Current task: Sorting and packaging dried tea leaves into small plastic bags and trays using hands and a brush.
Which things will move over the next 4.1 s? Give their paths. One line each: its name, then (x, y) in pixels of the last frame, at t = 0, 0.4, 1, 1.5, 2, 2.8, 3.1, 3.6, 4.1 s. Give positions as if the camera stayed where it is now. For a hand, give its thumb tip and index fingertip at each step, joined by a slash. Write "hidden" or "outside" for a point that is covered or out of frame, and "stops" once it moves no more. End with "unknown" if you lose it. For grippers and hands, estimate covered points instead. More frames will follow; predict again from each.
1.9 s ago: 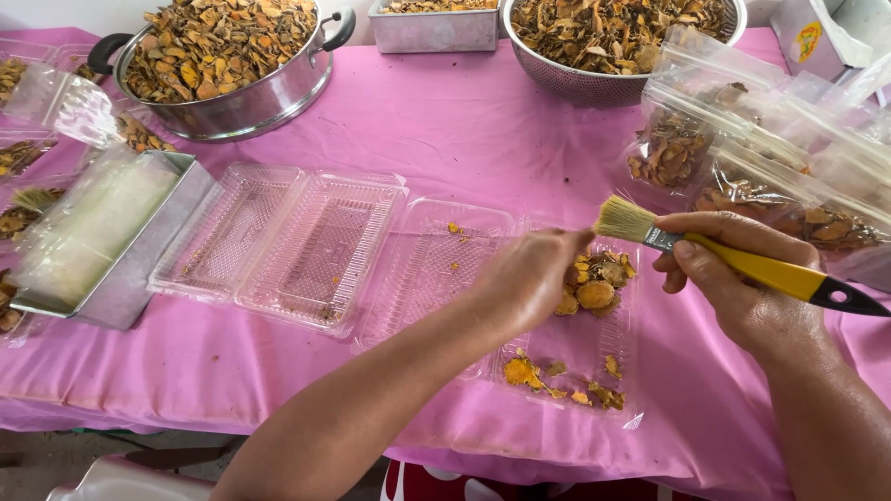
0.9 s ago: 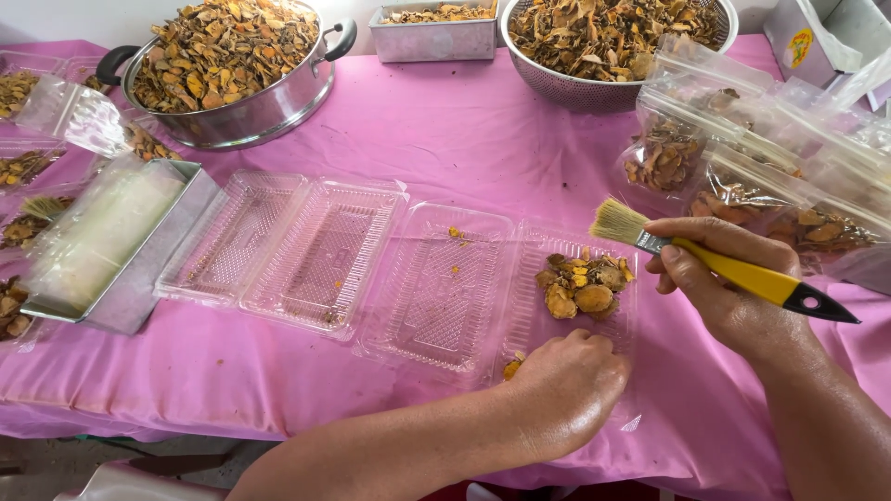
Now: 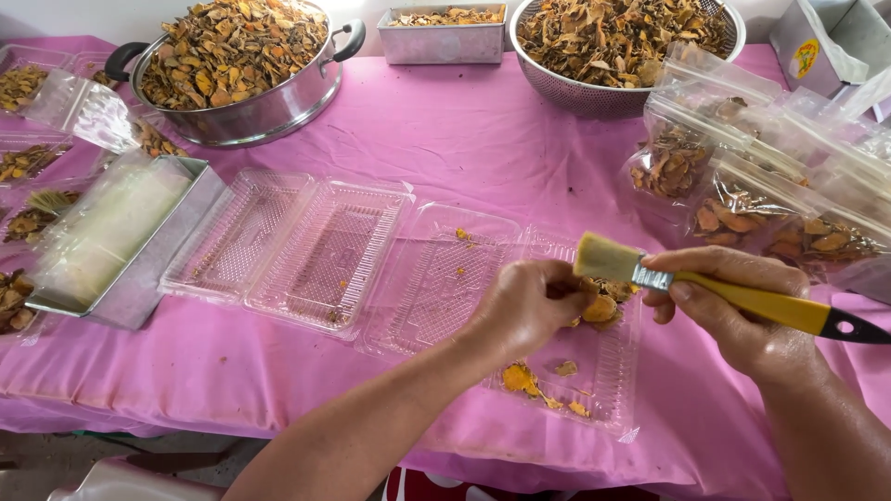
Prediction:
yellow-handled brush: (732, 294) (716, 305) (747, 287) (759, 262) (756, 264) (748, 268) (745, 268) (641, 304) (656, 281)
clear plastic clamshell tray: (507, 309) (507, 309) (507, 309) (507, 309) (507, 309) (502, 314) (500, 323) (500, 321) (518, 282)
left hand: (591, 302)/(592, 293) (572, 289)/(580, 280) (568, 261)/(571, 254) (593, 248)/(595, 260) (571, 340)/(609, 325) (525, 405)/(545, 423) (554, 424)/(559, 409) (536, 414)/(555, 437) (532, 360)/(532, 374)
right hand: (676, 287)/(652, 263) (663, 308)/(635, 283) (683, 277)/(665, 259) (710, 248)/(691, 227) (703, 248)/(687, 229) (690, 249)/(674, 231) (688, 250)/(672, 233) (607, 305)/(588, 283) (626, 280)/(609, 259)

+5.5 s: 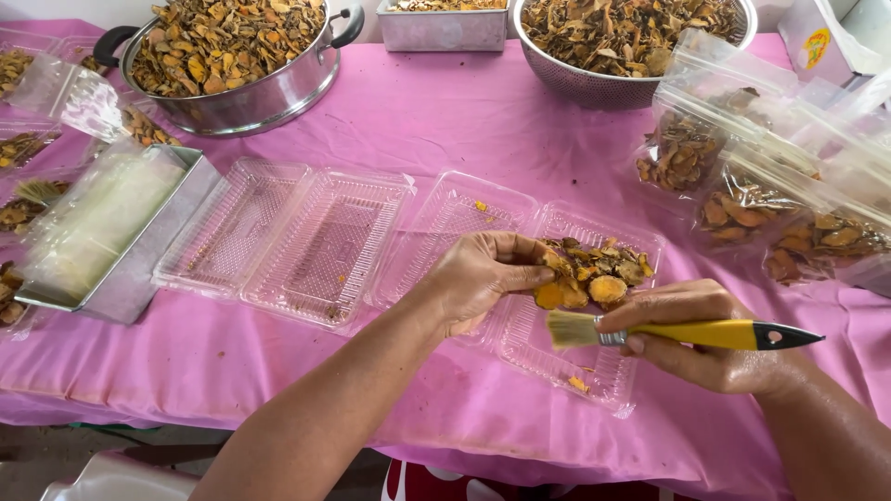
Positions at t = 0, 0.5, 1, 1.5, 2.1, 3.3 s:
yellow-handled brush: (682, 333) (682, 326) (689, 301) (706, 281) (718, 273) (701, 294)
bright yellow dried slice: (553, 260) (557, 256) (559, 249) (561, 242) hidden hidden
left hand: (549, 275)/(549, 259) (558, 270)/(557, 256) (564, 285)/(566, 266) (559, 259)/(559, 241) (575, 295)/(595, 298) (573, 260)/(580, 249)
right hand: (626, 344)/(603, 321) (631, 342)/(608, 317) (647, 302)/(621, 272) (666, 268)/(660, 235) (688, 248)/(674, 227) (666, 288)/(648, 253)

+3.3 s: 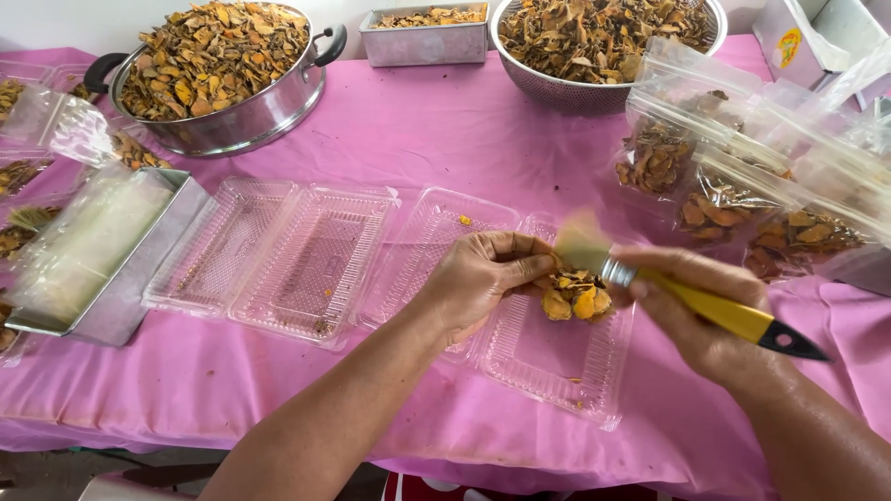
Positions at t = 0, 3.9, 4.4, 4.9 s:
yellow-handled brush: (685, 294) (494, 360) stops
small clear zip bag: hidden outside outside (508, 438)
right hand: (634, 290)/(617, 257) outside outside (636, 451)/(590, 443)

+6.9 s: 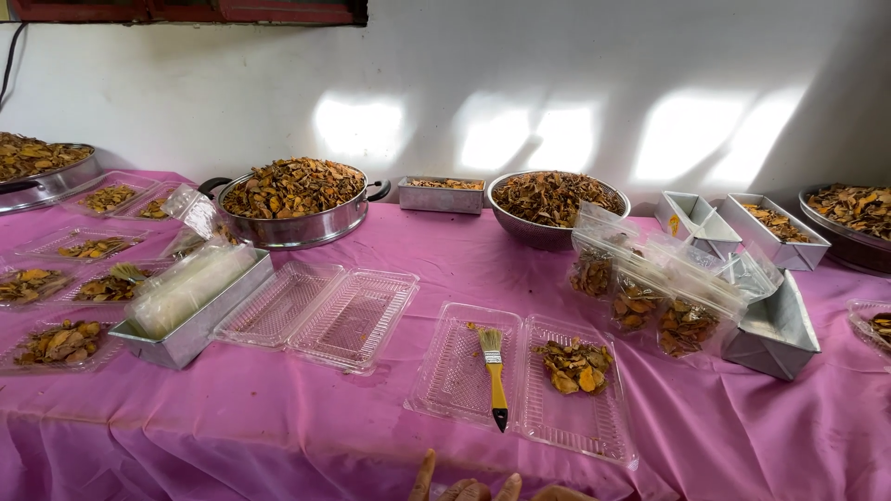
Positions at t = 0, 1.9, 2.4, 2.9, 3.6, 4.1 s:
small clear zip bag: hidden hidden hidden outside (530, 326) (529, 293)

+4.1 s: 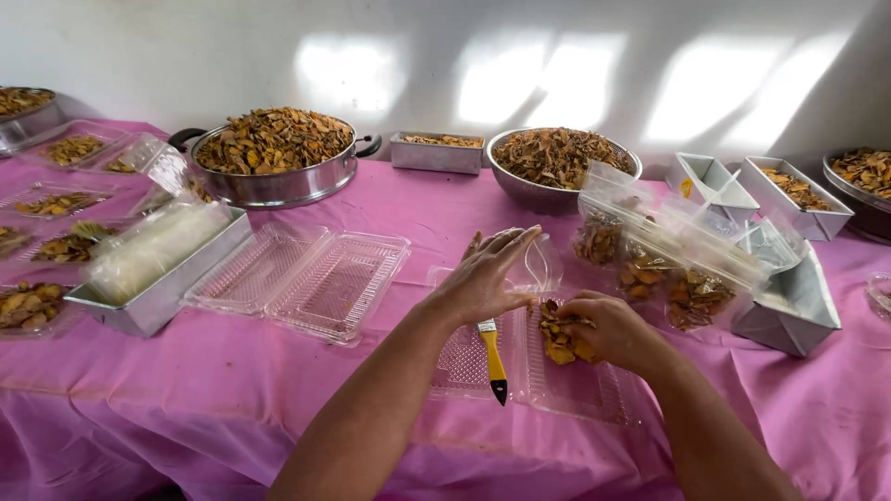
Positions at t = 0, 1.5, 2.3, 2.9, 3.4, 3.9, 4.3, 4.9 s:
small clear zip bag: (532, 267) (535, 280) (556, 284) (551, 283) (530, 281) (530, 271) (540, 251) (552, 270)
left hand: (540, 304)/(542, 229) (549, 308)/(541, 245) (553, 321)/(562, 245) (537, 316)/(554, 247) (515, 314)/(535, 247) (521, 304)/(534, 240) (549, 289)/(541, 218) (554, 316)/(551, 227)
right hand: (561, 333)/(554, 319) (557, 287)/(554, 265) (555, 280)/(545, 273) (583, 290)/(570, 279) (547, 318)/(529, 307) (551, 280)/(545, 267) (567, 262)/(565, 248) (591, 270)/(580, 261)

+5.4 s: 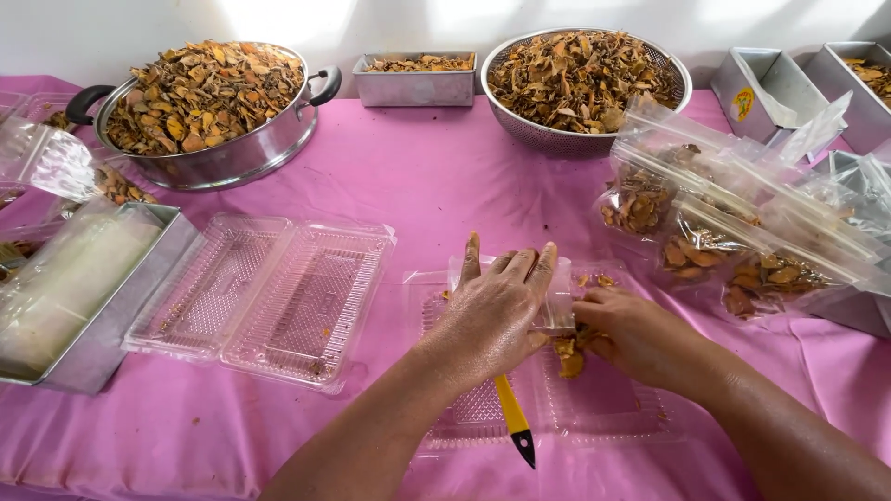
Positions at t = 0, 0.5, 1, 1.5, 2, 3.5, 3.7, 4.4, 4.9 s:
small clear zip bag: (551, 298) (552, 283) (566, 287) (572, 283) (556, 285) (563, 273) (564, 273) (539, 260) (545, 270)
left hand: (542, 339)/(552, 248) (561, 323)/(550, 236) (564, 331)/(568, 244) (577, 326)/(572, 233) (554, 329)/(559, 233) (580, 316)/(566, 219) (578, 322)/(578, 228) (551, 304)/(540, 208) (548, 315)/(542, 222)
right hand: (591, 350)/(580, 330) (582, 296)/(570, 266) (583, 287)/(592, 272) (591, 288)/(583, 274) (613, 304)/(602, 276) (595, 325)/(580, 280) (578, 329)/(553, 292) (596, 295)/(587, 280) (592, 298)/(585, 285)

